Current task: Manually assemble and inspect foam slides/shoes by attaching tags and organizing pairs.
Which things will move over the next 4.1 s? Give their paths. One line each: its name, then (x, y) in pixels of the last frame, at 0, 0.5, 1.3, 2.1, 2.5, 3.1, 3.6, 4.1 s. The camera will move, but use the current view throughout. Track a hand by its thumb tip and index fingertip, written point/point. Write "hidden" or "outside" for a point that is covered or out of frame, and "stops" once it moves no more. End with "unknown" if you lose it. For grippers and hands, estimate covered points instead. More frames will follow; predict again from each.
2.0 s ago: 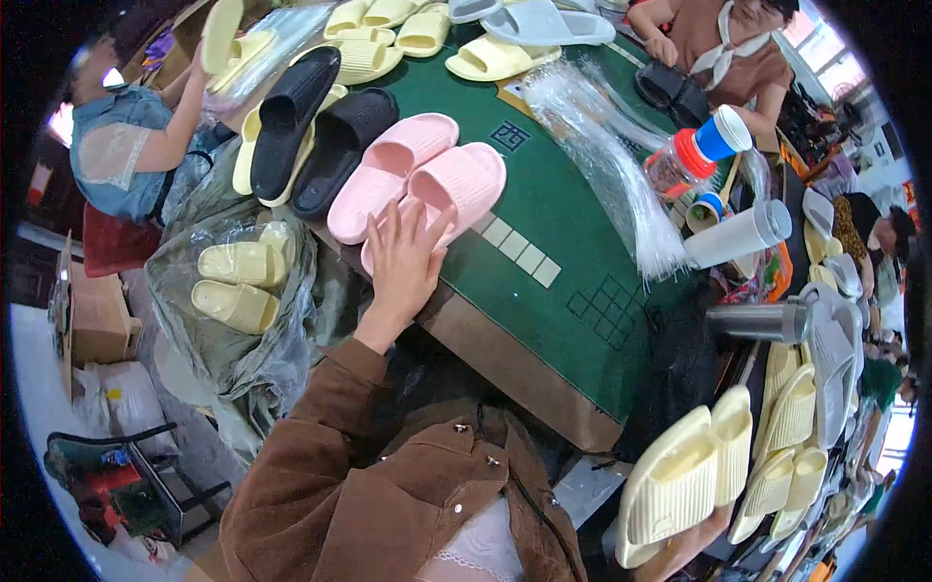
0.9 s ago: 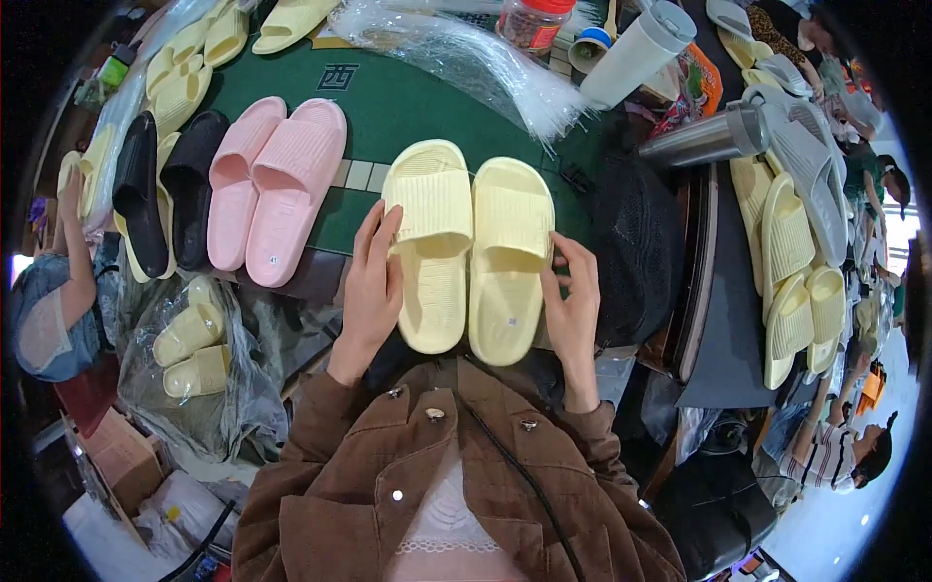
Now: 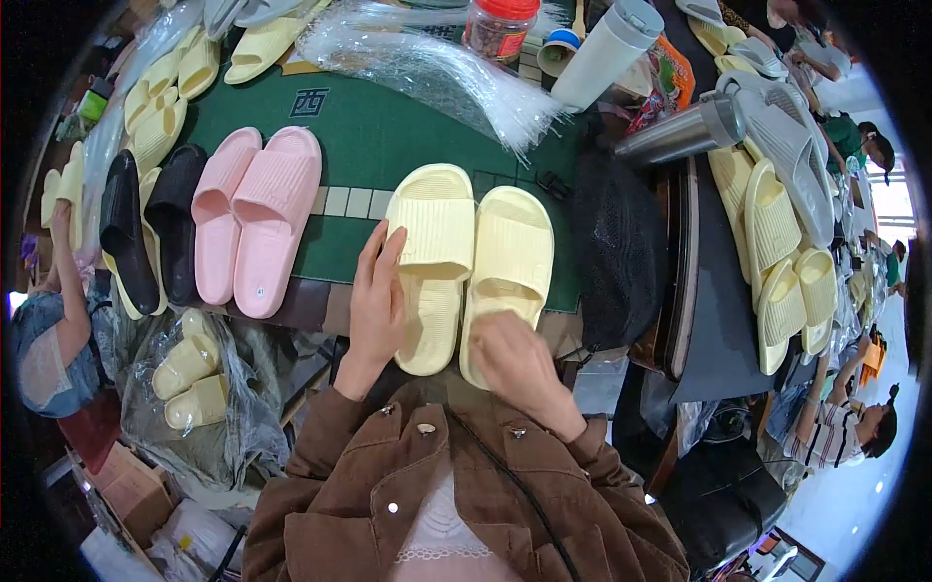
pale yellow foam slide: (431, 266) (438, 256) (422, 249) (410, 255) (408, 261) (414, 264) (417, 269) (424, 268)
left hand: (390, 280)/(402, 229) (424, 308)/(448, 278) (442, 311)/(449, 305) (442, 310)/(451, 303) (446, 312)/(461, 300) (467, 309)/(482, 296) (489, 311)/(496, 296) (496, 320)/(498, 304)
right hand: (475, 348)/(480, 339) (457, 350)/(464, 341) (452, 381)/(480, 379) (466, 346)/(476, 340) (481, 343)/(490, 340) (507, 329)/(514, 331) (516, 309)/(525, 311) (522, 314)/(530, 315)

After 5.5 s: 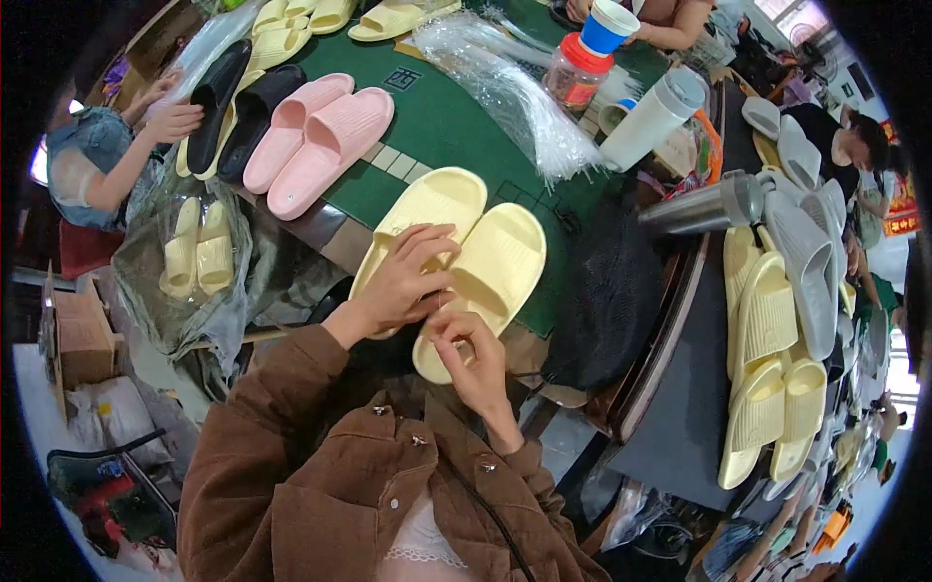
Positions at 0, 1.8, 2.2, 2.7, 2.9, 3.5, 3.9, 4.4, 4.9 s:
thin clear plastic tag fastener: hidden hidden (557, 193) (540, 203) (559, 216) (562, 223) (583, 250) (561, 264) (603, 268)
left hand: (446, 297)/(448, 282) (460, 293)/(464, 283) (463, 257)/(468, 251) (532, 177)/(553, 156) (534, 174)/(551, 152) (534, 172)/(554, 137) (525, 156)/(525, 115) (507, 135)/(508, 106) (504, 130)/(507, 101)
right hand: (436, 340)/(442, 333) (561, 197)/(569, 192) (565, 200)/(566, 204) (547, 232)/(536, 245) (568, 254)/(555, 262) (567, 271)/(554, 278) (586, 308)/(574, 318) (575, 331)/(568, 336) (627, 347)/(618, 355)

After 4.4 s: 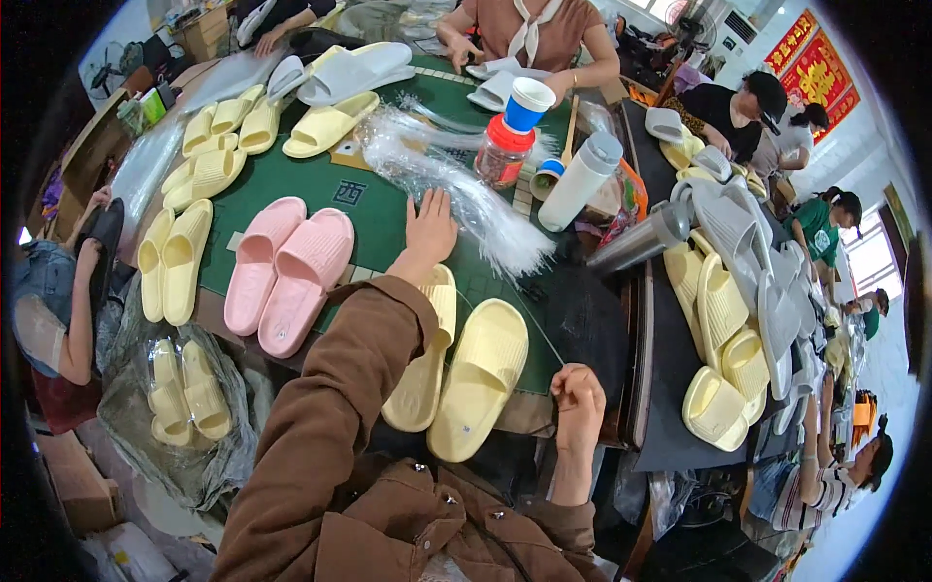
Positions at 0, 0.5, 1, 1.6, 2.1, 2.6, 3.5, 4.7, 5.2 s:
pale yellow foam slide: (427, 354) (427, 354) (427, 354) (427, 354) (427, 354) (427, 354) (427, 354) (427, 354) (406, 335)
thin clear plastic tag fastener: (542, 332) (576, 323) (619, 346) (669, 374) (587, 381) (539, 451) (508, 433) hidden hidden
left hand: (450, 221)/(444, 193) (447, 218)/(442, 189) (447, 218)/(444, 191) (439, 218)/(439, 193) (460, 224)/(467, 204) (502, 446)/(511, 444) (484, 429)/(499, 428) (451, 416)/(462, 416) (456, 407)/(466, 388)
right hand: (570, 380)/(566, 386) (616, 378)/(611, 386) (678, 424)/(672, 438) (648, 459)/(636, 469) (587, 456)/(585, 461) (584, 474)/(574, 482) (508, 454)/(520, 428) (740, 436)/(753, 429) (734, 409)/(741, 397)

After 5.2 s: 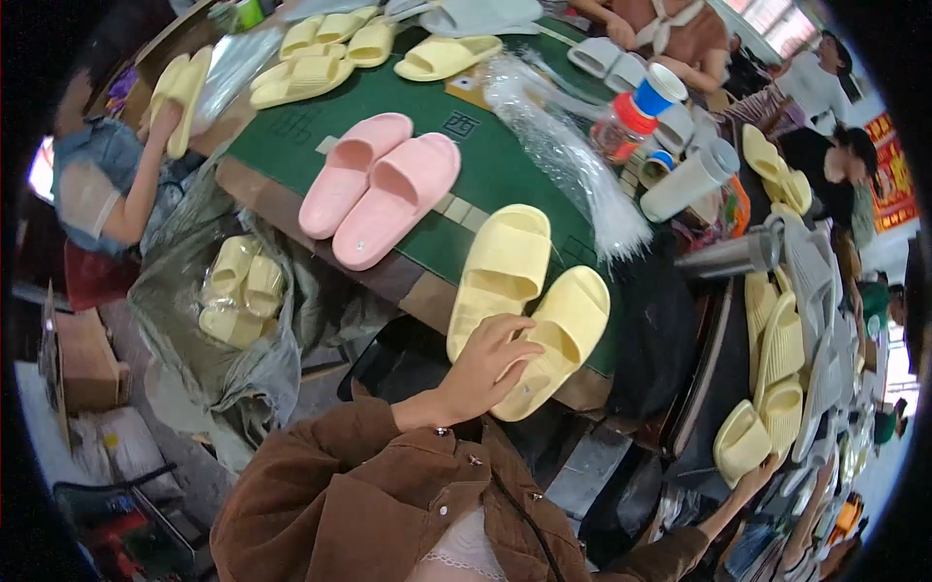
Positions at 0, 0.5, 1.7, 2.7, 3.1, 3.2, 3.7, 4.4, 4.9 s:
pale yellow foam slide: (499, 276) (496, 278) (428, 220) (313, 165) stops
pale yellow foam slide: (558, 338) (562, 333) (488, 260) (364, 183) (357, 181) stops
pale yellow foam slide: (743, 444) (744, 430) (737, 433) (708, 437) (583, 398) (545, 374) (480, 290) (485, 266) (480, 278)
pale yellow foam slide: (782, 412) (785, 396) (769, 417) (751, 432) (657, 361) (622, 338) (551, 316) (544, 303) (543, 303)
pink foam slide: (399, 196) (399, 196) (399, 196) (270, 157) stops
pink foam slide: (352, 172) (352, 172) (352, 172) (235, 160) stops
thin clear plastic tag fastener: hidden hidden hidden hidden hidden hidden (529, 493) (606, 316) (537, 352)
left hand: (521, 364)/(536, 348) (544, 355)/(560, 314) (468, 262)/(472, 237) (333, 188)/(339, 173) (359, 225)/(370, 205) (372, 241)/(384, 221) (442, 309)/(442, 270) (453, 279)/(470, 237) (441, 292)/(458, 247)
right hand: (759, 453)/(768, 444) (764, 446)/(770, 445) (748, 442)/(760, 445) (730, 453)/(738, 453) (622, 408)/(639, 384) (593, 381)/(605, 363) (568, 344)/(565, 328) (565, 345)/(575, 324) (564, 347)/(572, 328)

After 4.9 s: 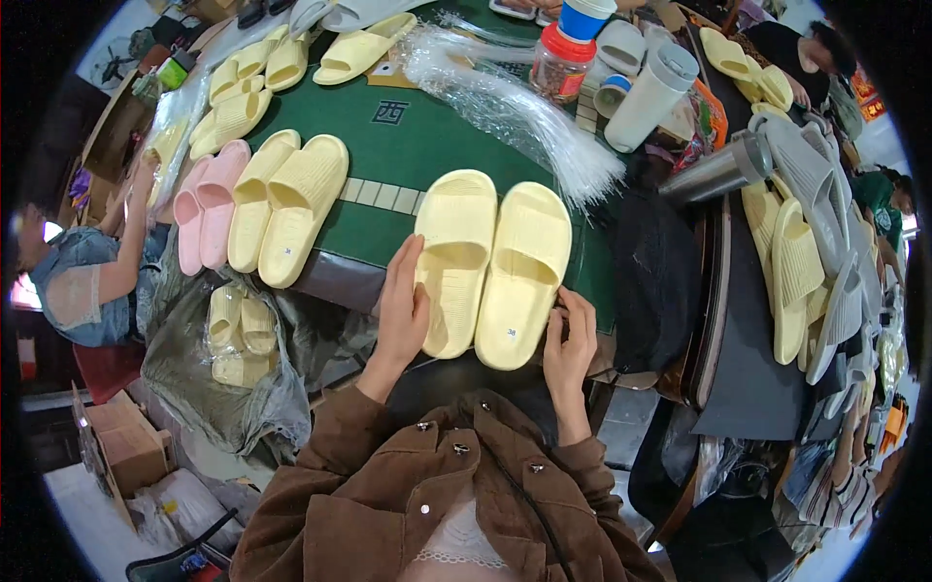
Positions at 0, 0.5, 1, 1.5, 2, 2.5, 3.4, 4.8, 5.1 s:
pale yellow foam slide: (454, 260) (465, 260) (471, 265) (469, 261) (469, 266) (472, 273) (472, 274) (463, 304) (463, 304)
pale yellow foam slide: (523, 272) (534, 272) (536, 278) (538, 280) (537, 287) (543, 290) (512, 401) stops
thin clear plastic tag fastener: (529, 324) (466, 373) (475, 374) (468, 351) (529, 306) (599, 252) (483, 369) (532, 388) (509, 380)
left hand: (414, 288)/(416, 238) (437, 285)/(438, 241) (441, 280)/(442, 239) (441, 269)/(440, 230) (437, 272)/(440, 233) (442, 278)/(442, 240) (443, 278)/(442, 242) (516, 408)/(534, 387) (493, 386)/(499, 373)
right hand: (558, 312)/(562, 291) (575, 310)/(579, 293) (581, 303)/(584, 287) (587, 297)/(585, 278) (591, 295)/(590, 278) (596, 293)/(591, 286) (488, 369)/(499, 378) (531, 394)/(535, 399) (522, 387)/(526, 391)

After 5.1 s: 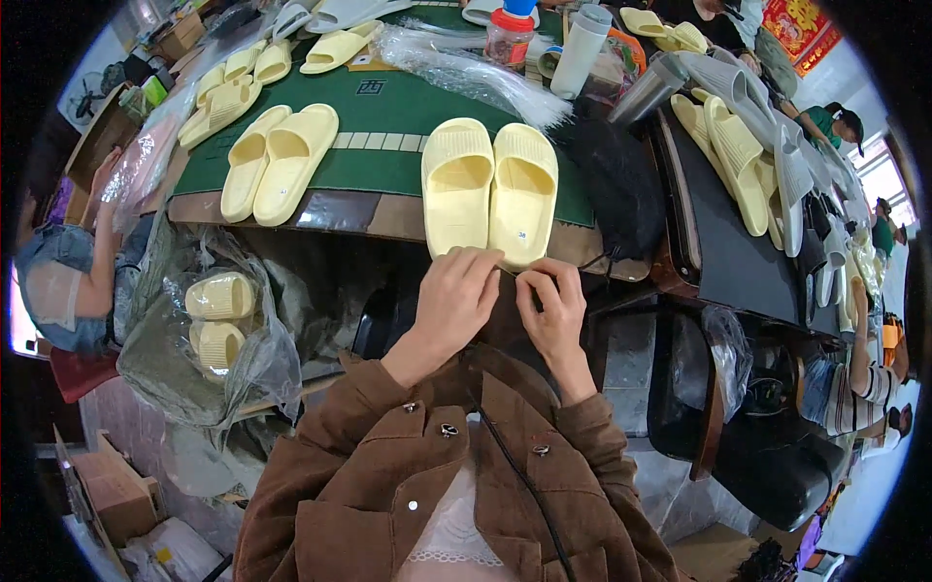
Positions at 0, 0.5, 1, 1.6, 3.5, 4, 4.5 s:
pale yellow foam slide: (456, 186) (456, 186) (456, 183) (458, 185) (447, 218) (439, 214) (437, 224)
pale yellow foam slide: (523, 192) (523, 192) (523, 186) (524, 188) (509, 232) stops
thin clear plastic tag fastener: (510, 268) (497, 253) hidden hidden (497, 132) (497, 155) (501, 137)
left hand: (496, 275)/(499, 257) (479, 258)/(474, 234) (491, 214)/(465, 169) (507, 173)/(484, 168) (500, 211)/(476, 219) (488, 212)/(464, 208) (497, 140)/(504, 126)
right hand: (523, 280)/(529, 277) (521, 265)/(520, 252) (517, 200)/(514, 182) (515, 185)/(519, 163) (505, 126)/(504, 125) (512, 133)/(514, 136) (514, 138)/(519, 138)

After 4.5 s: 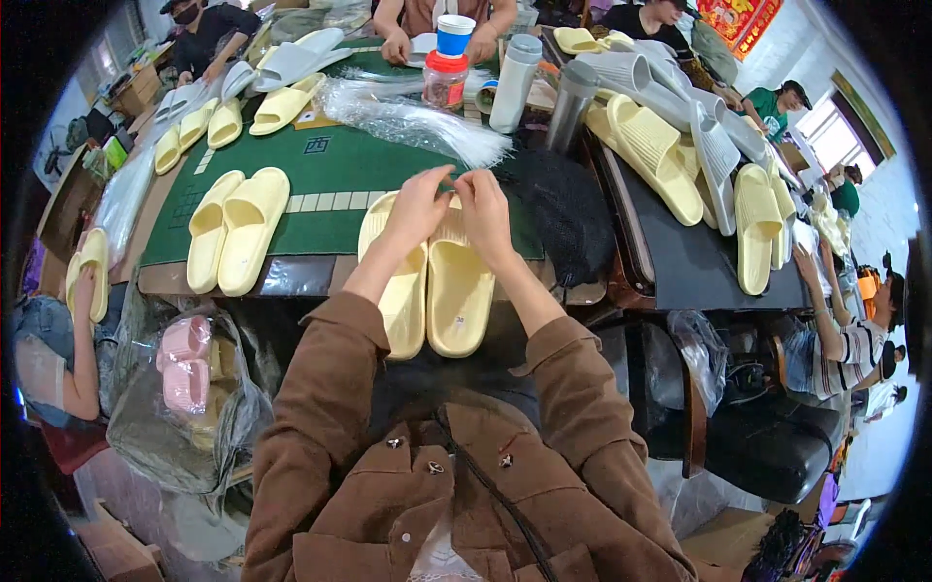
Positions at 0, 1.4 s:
left hand: (445, 187)/(450, 172) (443, 192)/(444, 192)

